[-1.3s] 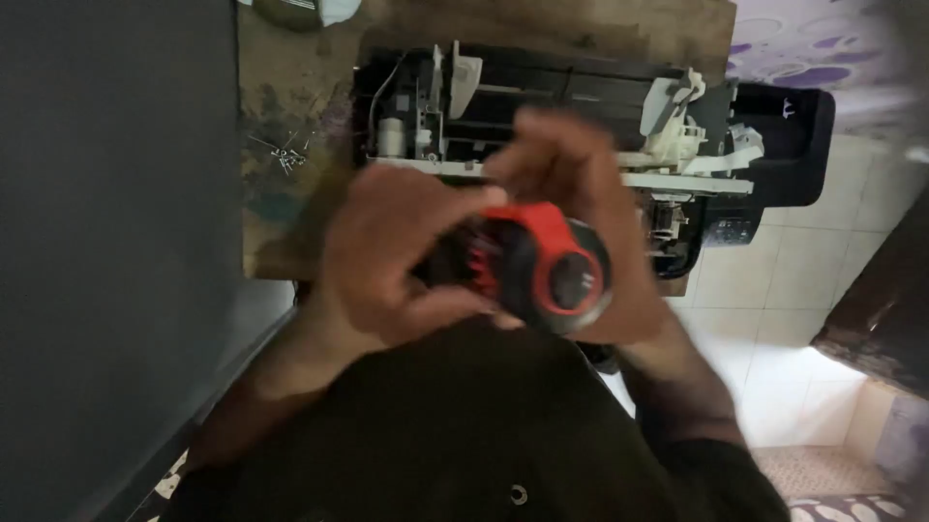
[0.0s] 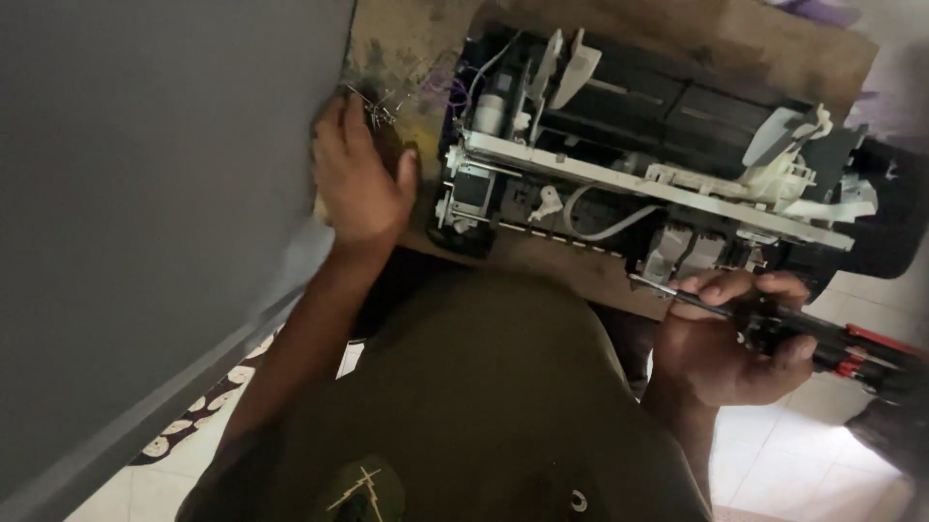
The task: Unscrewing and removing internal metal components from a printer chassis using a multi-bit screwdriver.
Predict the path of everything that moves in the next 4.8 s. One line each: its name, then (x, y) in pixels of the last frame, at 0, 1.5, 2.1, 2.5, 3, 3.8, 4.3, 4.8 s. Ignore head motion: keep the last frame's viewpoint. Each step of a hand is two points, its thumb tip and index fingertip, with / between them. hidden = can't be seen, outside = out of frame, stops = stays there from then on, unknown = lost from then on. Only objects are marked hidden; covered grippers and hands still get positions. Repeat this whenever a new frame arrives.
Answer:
black and red multi-bit screwdriver: (806, 338) (783, 305) (799, 315) (806, 315) (807, 316) (803, 312) (795, 296) (817, 261)
small silver screw: hidden hidden hidden hidden hidden (395, 87) (400, 128) (525, 178)
left hand: (412, 152)/(354, 98) (387, 117)/(405, 102) (392, 113)/(407, 113) (394, 111)/(391, 113) (391, 113)/(397, 114) (388, 75)/(404, 85) (394, 106)/(402, 97) (519, 165)/(512, 182)
right hand: (803, 343)/(766, 285) (766, 304)/(734, 254) (766, 305)/(742, 261) (777, 306)/(748, 266) (780, 307)/(752, 266) (774, 305)/(747, 263) (731, 280)/(731, 244) (735, 266)/(730, 179)

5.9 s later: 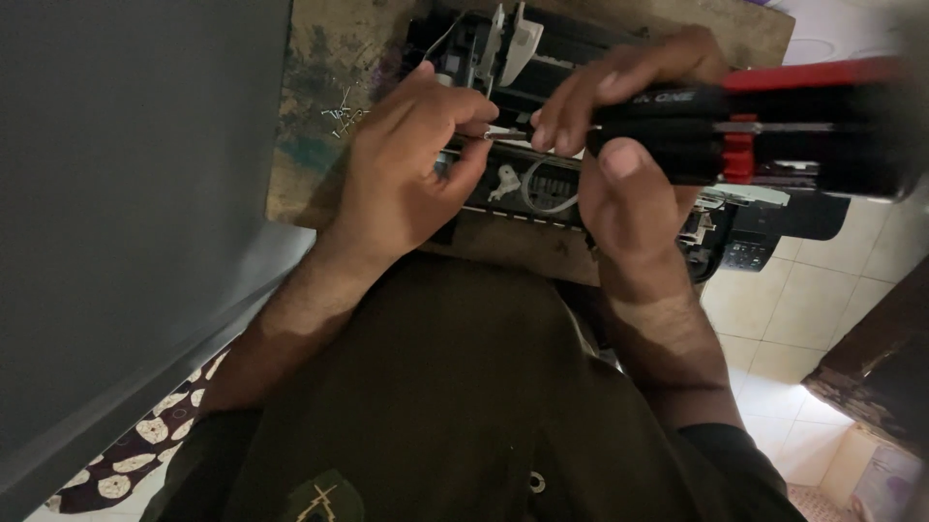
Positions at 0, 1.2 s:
black and red multi-bit screwdriver: (711, 133) (701, 68)
small silver screw: (485, 135) (493, 97)
left hand: (481, 133)/(488, 121) (486, 97)/(495, 61)
right hand: (605, 137)/(614, 95) (581, 79)/(581, 50)

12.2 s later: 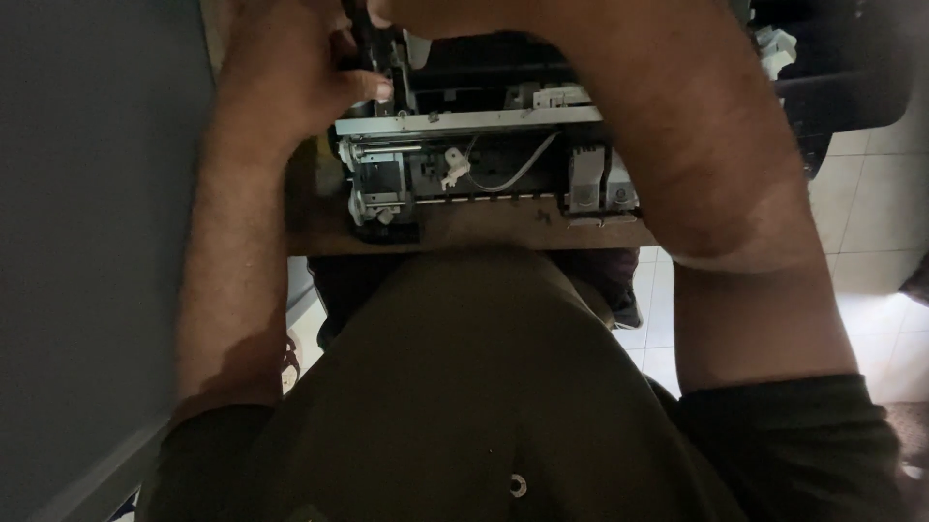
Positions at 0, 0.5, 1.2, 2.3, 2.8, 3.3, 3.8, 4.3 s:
black and red multi-bit screwdriver: hidden hidden (334, 15) hidden hidden hidden outside (620, 85)
left hand: (387, 88)/(383, 30) (384, 90)/(364, 59) (385, 87)/(369, 51) (348, 65)/outside (220, 142)/(219, 105) (256, 169)/(243, 125) (253, 155)/(259, 126) (273, 161)/(275, 141)

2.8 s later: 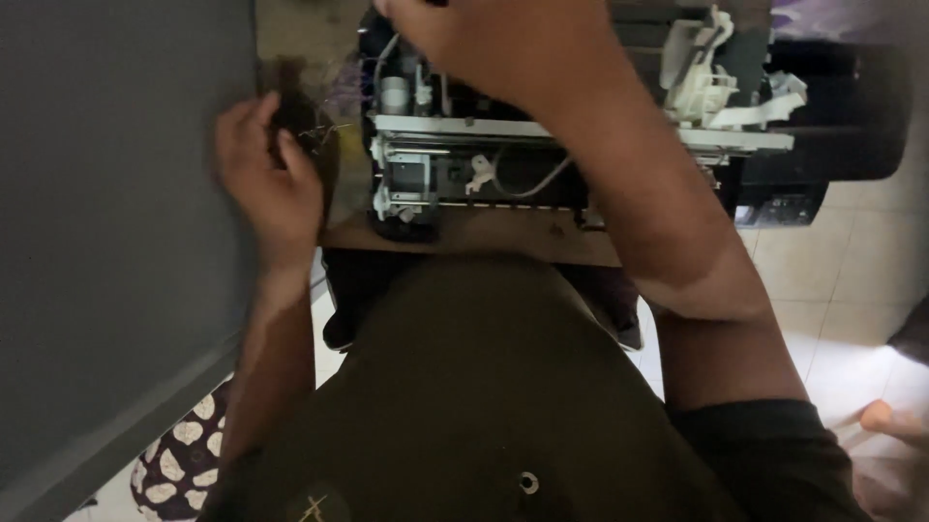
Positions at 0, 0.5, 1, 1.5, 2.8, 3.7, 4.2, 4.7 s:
black and red multi-bit screwdriver: hidden hidden outside (669, 100) outside (831, 224) (806, 224) (782, 210)
left hand: (269, 127)/(273, 92) (291, 159)/(285, 116) (290, 146)/(299, 118) (307, 154)/(310, 135) (300, 109)/(313, 114) (313, 125)/(318, 131) (332, 165)/(343, 169) (349, 157)/(356, 167)

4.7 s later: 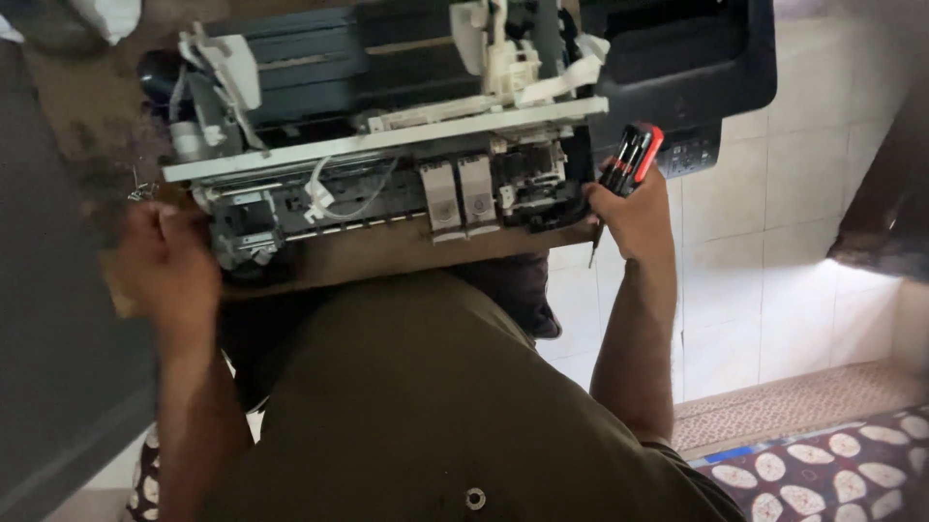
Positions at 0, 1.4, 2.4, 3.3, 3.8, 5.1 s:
black and red multi-bit screwdriver: (629, 164) (707, 122) hidden (414, 241) (407, 246) (252, 66)
open printer chassis: (385, 133) (514, 135) (619, 171) (462, 92) stops
left hand: (166, 210)/(182, 218) (280, 169)/(293, 185) (496, 5)/(485, 13) (118, 214)/(160, 196) (190, 201)/(189, 195) (177, 200)/(208, 193)
right hand: (592, 187)/(607, 175) (656, 213)/(656, 194) (649, 324)/(647, 315) (390, 276)/(399, 280) (389, 293)/(367, 223) (199, 98)/(170, 35)

